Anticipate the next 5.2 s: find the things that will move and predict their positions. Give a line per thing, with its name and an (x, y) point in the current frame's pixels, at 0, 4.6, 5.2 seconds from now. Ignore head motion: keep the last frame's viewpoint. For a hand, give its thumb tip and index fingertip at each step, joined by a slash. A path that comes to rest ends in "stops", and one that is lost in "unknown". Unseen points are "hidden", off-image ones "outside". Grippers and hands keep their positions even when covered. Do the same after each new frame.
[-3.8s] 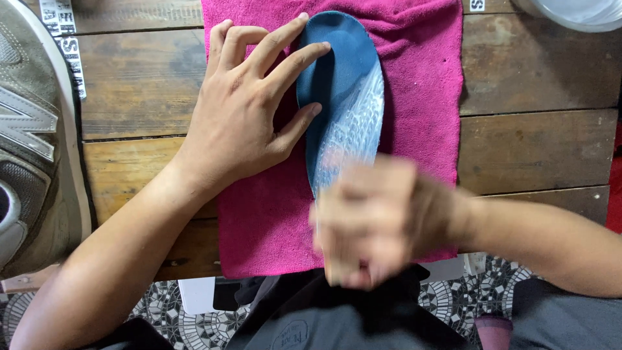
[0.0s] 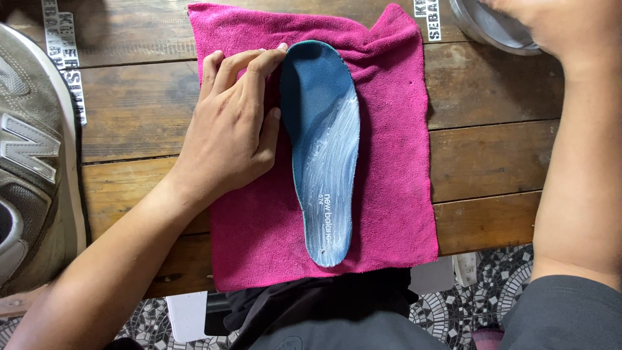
wooden scrub brush: hidden (465, 24) (307, 175)
left hand: (272, 116)/(285, 52) (287, 115)/(283, 55) (287, 118)/(298, 70)
right hand: (488, 1)/outside (468, 51)/outside (307, 214)/(287, 166)

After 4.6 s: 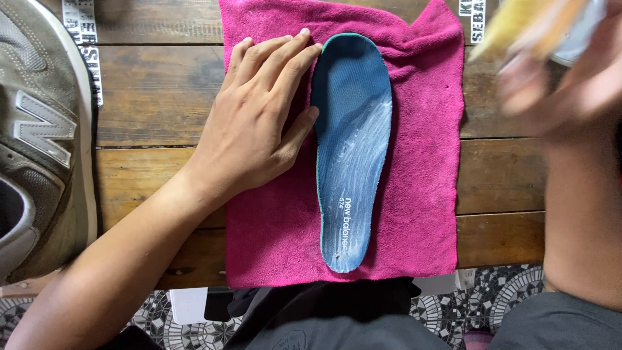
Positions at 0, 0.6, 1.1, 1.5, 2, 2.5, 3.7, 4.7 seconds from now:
wooden scrub brush: (520, 27) (337, 179) (337, 196) (334, 207) (338, 139) (336, 187) (333, 191) (362, 161)
left hand: (317, 112)/(321, 47) (317, 115)/(334, 65) (319, 116)/(327, 44) (317, 118)/(328, 45) (320, 117)/(328, 48) (318, 117)/(328, 48) (316, 119)/(330, 50) (319, 121)/(331, 42)
right hand: (517, 57)/outside (335, 221)/(316, 169) (339, 236)/(332, 185) (319, 250)/(319, 202) (320, 172)/(328, 127) (323, 219)/(328, 183) (310, 206)/(324, 197) (343, 179)/(353, 161)

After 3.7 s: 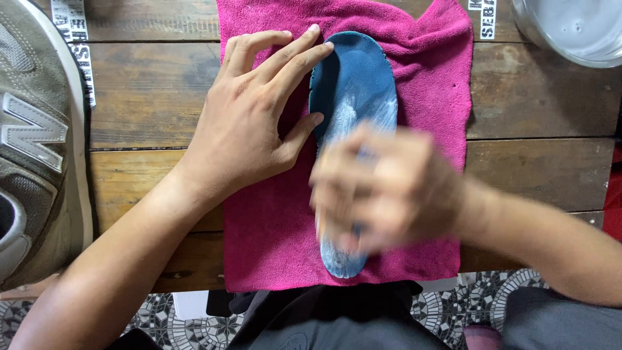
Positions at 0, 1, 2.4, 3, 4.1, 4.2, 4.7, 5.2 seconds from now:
wooden scrub brush: (336, 196) (367, 164) (344, 172) (354, 163) (339, 162) (363, 94) (361, 173) (349, 241)
left hand: (318, 118)/(332, 45) (322, 120)/(334, 36) (321, 119)/(334, 38) (325, 113)/(326, 39) (321, 116)/(329, 57) (321, 119)/(330, 57) (323, 115)/(338, 42) (318, 119)/(338, 44)
right hand: (312, 213)/(327, 203) (347, 183)/(357, 164) (327, 193)/(335, 173) (335, 200)/(346, 159) (312, 177)/(332, 160) (340, 140)/(356, 82) (342, 187)/(357, 170) (337, 266)/(335, 242)

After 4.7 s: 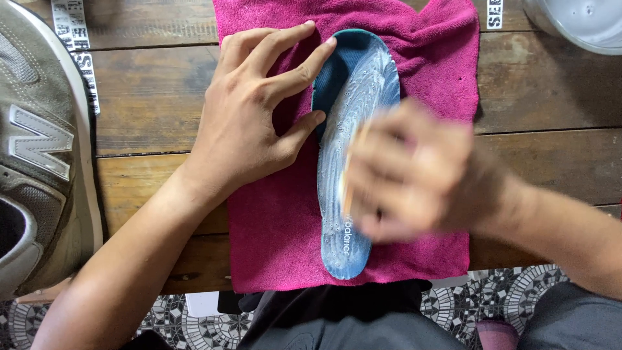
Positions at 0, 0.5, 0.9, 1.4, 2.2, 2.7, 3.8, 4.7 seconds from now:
wooden scrub brush: (362, 175) (350, 244) (347, 251) (341, 225) (350, 202) (395, 108) (381, 165) (355, 196)
right hand: (343, 189)/(358, 172) (338, 269)/(337, 245) (328, 269)/(335, 248) (323, 247)/(330, 224) (334, 217)/(351, 213) (358, 139)/(396, 108) (356, 183)/(381, 162) (336, 217)/(358, 210)

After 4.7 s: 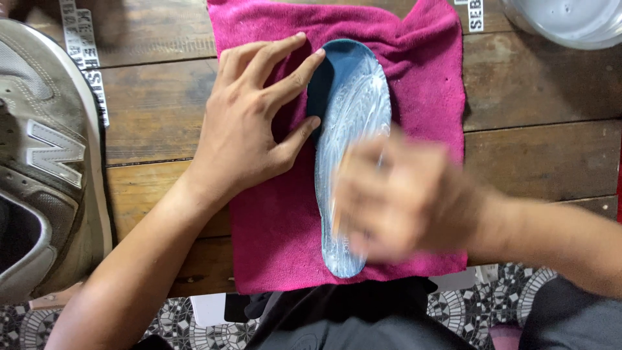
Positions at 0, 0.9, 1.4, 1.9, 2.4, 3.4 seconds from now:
wooden scrub brush: (350, 194) (337, 115) (333, 127) (343, 95) (340, 136) (377, 137)
left hand: (318, 123)/(326, 51) (316, 118)/(324, 79) (309, 115)/(324, 78) (309, 119)/(327, 82) (307, 120)/(324, 79) (314, 113)/(332, 62)
right hand: (332, 213)/(353, 208) (314, 141)/(323, 117) (311, 156)/(329, 130) (322, 127)/(334, 96) (318, 149)/(342, 142) (344, 182)/(362, 144)

